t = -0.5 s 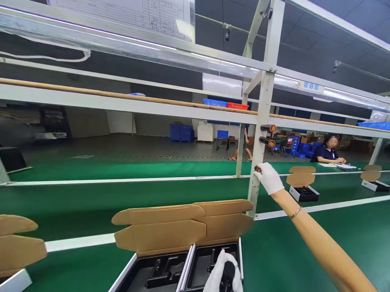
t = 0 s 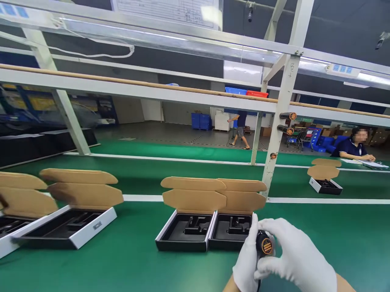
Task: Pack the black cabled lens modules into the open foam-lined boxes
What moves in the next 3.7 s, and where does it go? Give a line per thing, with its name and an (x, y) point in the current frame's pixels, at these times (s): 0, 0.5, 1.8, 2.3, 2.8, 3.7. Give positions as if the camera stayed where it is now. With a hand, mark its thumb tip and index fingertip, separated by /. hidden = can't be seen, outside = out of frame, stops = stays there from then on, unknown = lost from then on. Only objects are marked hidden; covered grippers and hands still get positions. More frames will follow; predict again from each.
black cabled lens module: (263, 244) (291, 266) (244, 219) (272, 226) (284, 222) (265, 230)
left hand: (254, 215)/(269, 228) (271, 240)/(284, 230) unknown
right hand: (265, 260)/(259, 241) (290, 275)/(280, 255) (250, 222)/(246, 214) (274, 229)/(274, 226) (284, 230)/(283, 226) (269, 239)/(268, 233)

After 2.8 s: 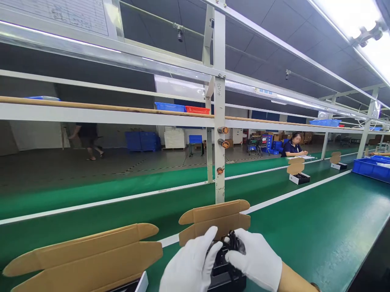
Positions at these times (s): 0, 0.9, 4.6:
black cabled lens module: (229, 247) (219, 262) hidden
open foam-lined box: (216, 243) (216, 243) (265, 187)
left hand: (215, 249)/(214, 229) (217, 274)/(224, 263) unknown
right hand: (229, 258)/(228, 253) (225, 272)/(224, 264) (263, 200)/(265, 199)

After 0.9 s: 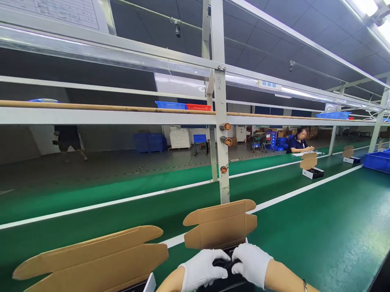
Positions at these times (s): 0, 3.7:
open foam-lined box: (221, 243) (272, 185)
right hand: (233, 273)/(232, 265) (270, 198)/(271, 197)

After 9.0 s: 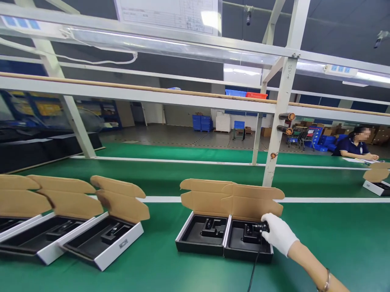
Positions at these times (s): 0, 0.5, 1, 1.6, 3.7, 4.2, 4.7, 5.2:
black cabled lens module: (261, 228) (265, 225) (260, 227) (269, 220) hidden hidden hidden hidden
black cabled lens module: hidden hidden hidden hidden hidden outside (313, 259) (249, 224)
right hand: (268, 230)/(263, 221) (271, 230)/(267, 223) (261, 238)/(253, 206) (269, 224)/(264, 218) unknown

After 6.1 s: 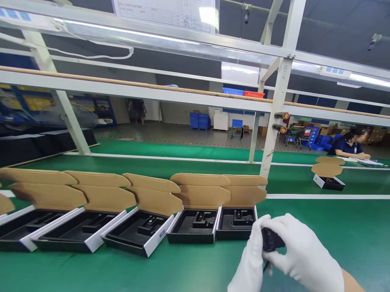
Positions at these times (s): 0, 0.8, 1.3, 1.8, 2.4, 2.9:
black cabled lens module: (270, 238) (272, 241) (248, 205) (239, 223) (253, 201) (241, 213)
left hand: (257, 226)/(266, 217) (255, 225)/(264, 233) unknown
right hand: (273, 249)/(260, 231) (282, 251)/(271, 230) (254, 208)/(248, 201) (249, 227)/(236, 218) (257, 208)/(253, 201) (238, 221)/(237, 212)

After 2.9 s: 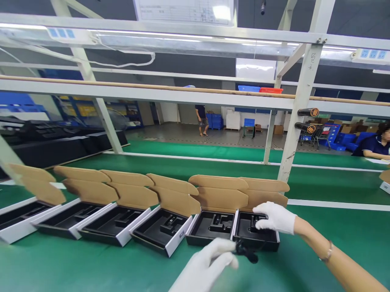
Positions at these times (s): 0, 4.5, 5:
black cabled lens module: hidden (287, 231) (278, 235)
black stack of orange-labelled caps: (306, 127) (307, 128) (297, 154)
right hand: (258, 228)/(256, 218) (305, 136)/(310, 125) (290, 150)/(291, 146)

